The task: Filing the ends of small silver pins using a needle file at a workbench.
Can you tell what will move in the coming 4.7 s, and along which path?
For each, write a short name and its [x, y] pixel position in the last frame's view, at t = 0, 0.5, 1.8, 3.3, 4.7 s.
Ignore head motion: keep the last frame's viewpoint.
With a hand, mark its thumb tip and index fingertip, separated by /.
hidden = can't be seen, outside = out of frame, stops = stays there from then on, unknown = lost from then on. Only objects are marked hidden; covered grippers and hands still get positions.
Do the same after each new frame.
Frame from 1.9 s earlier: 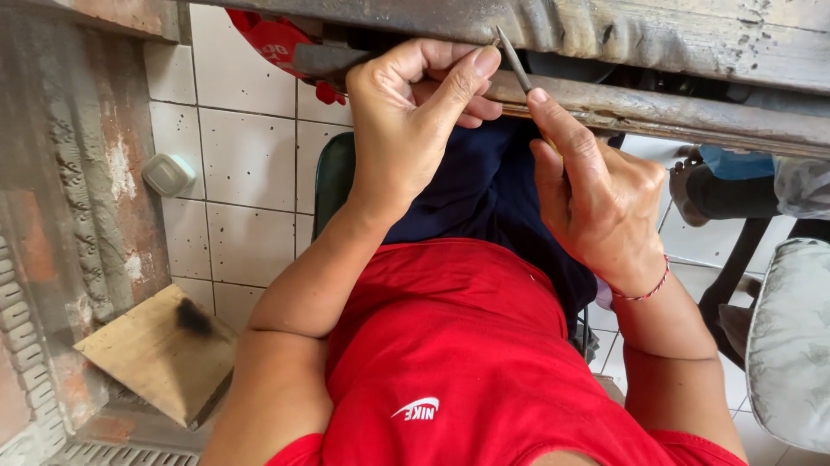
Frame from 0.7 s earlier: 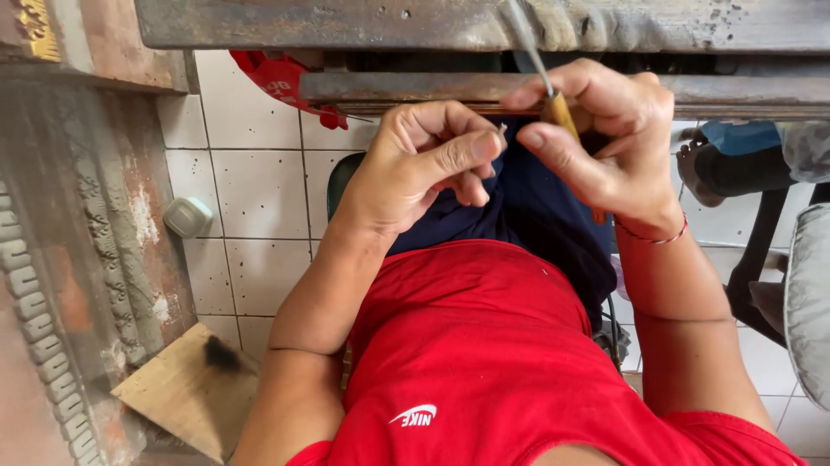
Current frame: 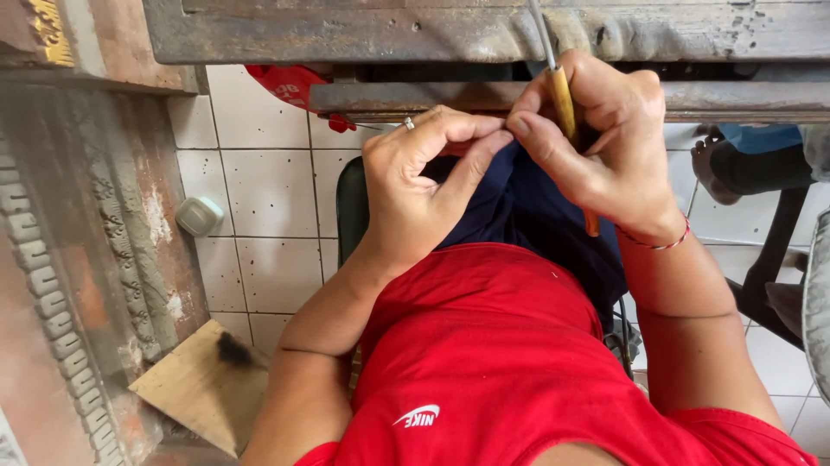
needle file with wooden handle: [559, 85] [545, 129] [563, 84] outside hidden
small bunch of silver pins: [506, 126] [475, 60] [481, 57] outside hidden
left hand: [505, 137]/[500, 132] [470, 73]/[476, 78] [478, 77]/[479, 79] outside unknown
right hand: [517, 106]/[527, 123] [547, 139]/[544, 102] [553, 96]/[561, 52] outside unknown

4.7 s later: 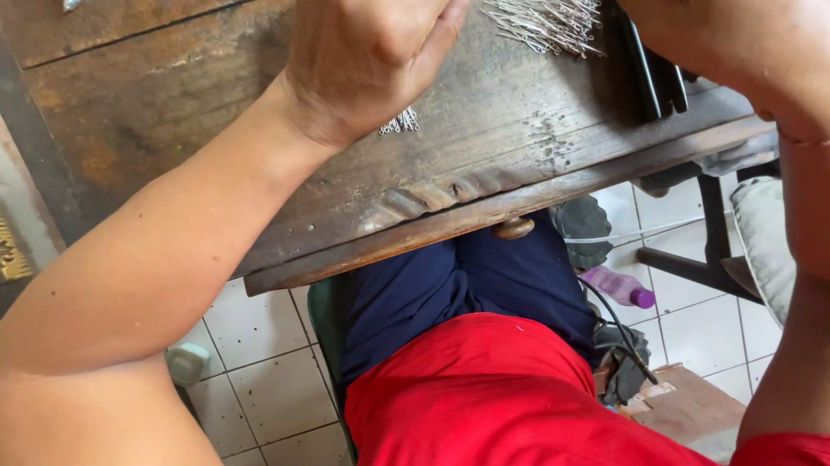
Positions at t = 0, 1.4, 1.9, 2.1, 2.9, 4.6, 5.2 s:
needle file with wooden handle: hidden [634, 50] [603, 42] [597, 34] [611, 48] [574, 56] [574, 216]
small bunch of silver pins: hidden hidden [504, 35] [499, 47] [517, 61] hidden [498, 193]

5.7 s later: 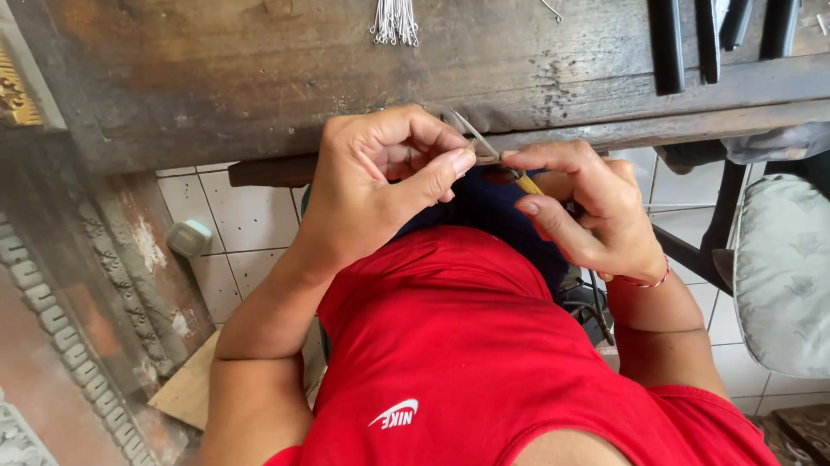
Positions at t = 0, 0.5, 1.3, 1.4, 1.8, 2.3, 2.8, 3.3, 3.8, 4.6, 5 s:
needle file with wooden handle: [527, 185] [519, 196] [514, 196] [528, 195] [538, 160] [473, 164] [429, 159] [436, 188] [426, 213] [437, 185] [440, 190]
small bunch of silver pins: [472, 148] [473, 166] [468, 173] [470, 174] [479, 176] [438, 196] [345, 160] [348, 152] [369, 192] [359, 152] [357, 147]
left hand: [469, 158]/[462, 162] [468, 167]/[461, 172] [466, 178]/[458, 179] [467, 179]/[460, 181] [468, 186]/[462, 186] [432, 206]/[420, 201] [340, 172]/[354, 168] [340, 162]/[356, 166] [361, 200]/[367, 206] [349, 160]/[367, 161] [348, 157]/[365, 164]
right hand: [523, 197]/[517, 159] [522, 205]/[513, 171] [512, 205]/[505, 170] [508, 211]/[501, 176] [494, 170]/[505, 162] [460, 182]/[468, 196] [398, 180]/[412, 125] [434, 197]/[424, 165] [425, 219]/[410, 192] [434, 188]/[427, 158] [440, 191]/[426, 168]

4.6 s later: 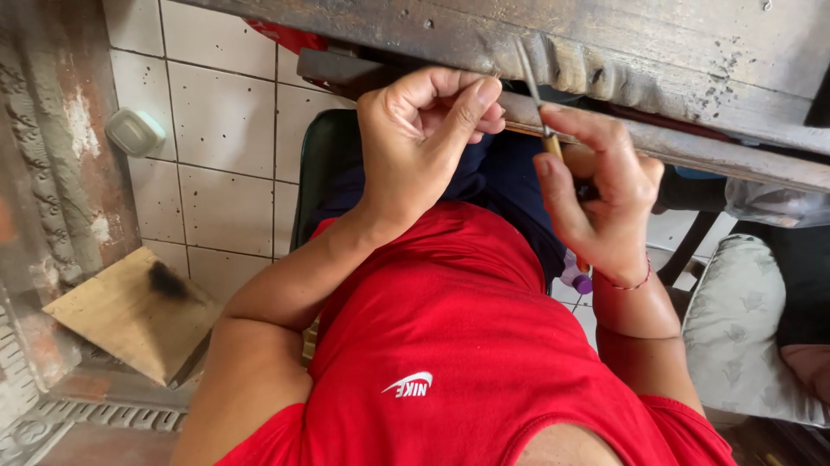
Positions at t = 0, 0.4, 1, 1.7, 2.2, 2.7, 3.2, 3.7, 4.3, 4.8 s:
needle file with wooden handle: [551, 146] [539, 155] [544, 140] [581, 178] [566, 114] [541, 161] [525, 163] [550, 143] [518, 110] [514, 124]
small bunch of silver pins: [497, 78] [496, 71] [497, 69] [511, 189] [502, 141] [491, 111] [493, 117] [488, 73] stops
left hand: [488, 82]/[493, 93] [487, 79]/[488, 96] [490, 77]/[491, 93] [505, 194]/[502, 198] [499, 155]/[491, 149] [486, 122]/[482, 126] [490, 121]/[483, 129] [483, 90]/[482, 87] stops
right hand: [547, 150]/[552, 113] [533, 155]/[537, 124] [535, 142]/[545, 106] [515, 191]/[513, 181] [513, 131]/[520, 148] [529, 172]/[539, 125] [517, 168]/[516, 129] [544, 148]/[555, 107] [513, 117]/[510, 76] [505, 130]/[512, 88]

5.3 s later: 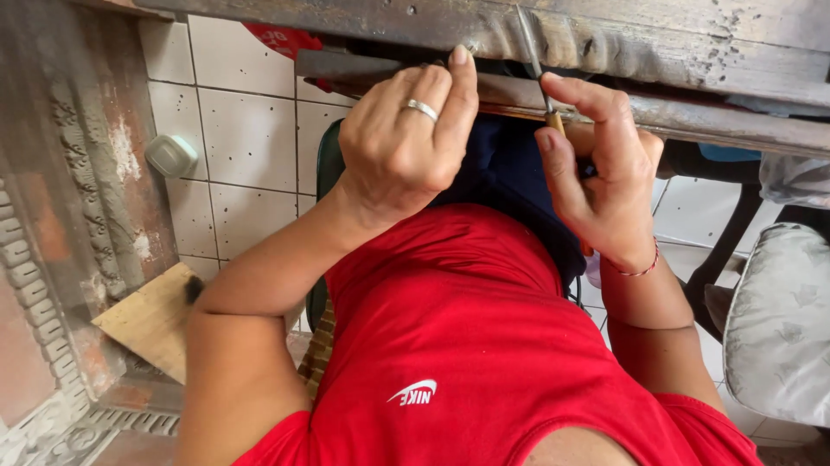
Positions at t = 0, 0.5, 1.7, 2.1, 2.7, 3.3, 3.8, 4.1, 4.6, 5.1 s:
needle file with wooden handle: [555, 124] [536, 136] outside outside outside outside outside outside outside outside
left hand: [460, 56]/[463, 63] [466, 59]/[467, 54] outside outside outside outside outside outside outside outside
right hand: [547, 127]/[551, 86] [528, 138]/[522, 97] outside outside outside outside outside outside outside outside

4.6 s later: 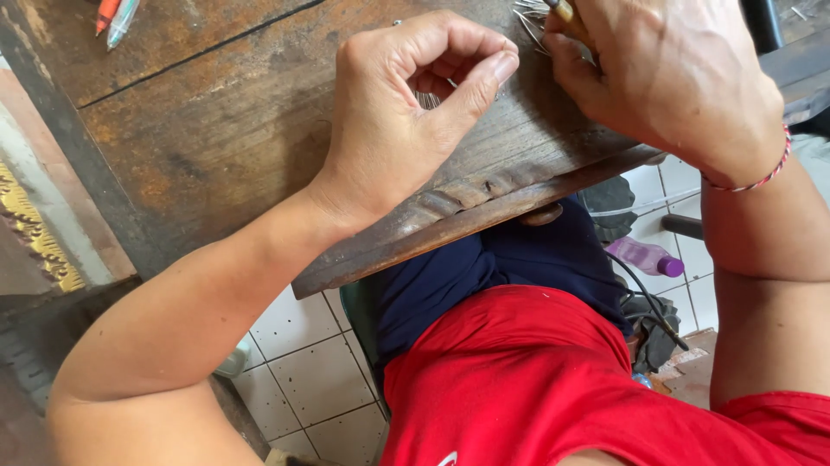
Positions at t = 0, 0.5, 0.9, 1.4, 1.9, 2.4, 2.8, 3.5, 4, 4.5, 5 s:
needle file with wooden handle: [568, 18] [571, 45] [579, 61] [564, 66] [580, 75] [576, 81] [576, 114] [589, 110] [596, 65] [591, 49] [575, 74]
small bunch of silver pins: [499, 80] [508, 69] [495, 85] [506, 75] [502, 92] [498, 84] [515, 72] [511, 72] [525, 86] [521, 86] [505, 75]
left hand: [511, 60]/[513, 66] [507, 53]/[511, 53] [505, 56]/[503, 71] [514, 71]/[514, 67] [519, 76]/[513, 82] [508, 61]/[504, 76] [513, 77]/[510, 91] [509, 75]/[507, 88] [527, 95]/[522, 101] [522, 95]/[516, 94] [509, 80]/[497, 95]
right hand: [563, 22]/[605, 39] [529, 71]/[536, 82] [487, 99]/[520, 26] [476, 102]/[505, 39] [492, 115]/[521, 44] [542, 109]/[576, 8] [564, 123]/[543, 68] [582, 120]/[572, 55] [536, 85]/[542, 76] [528, 67]/[535, 86] [533, 88]/[515, 79]

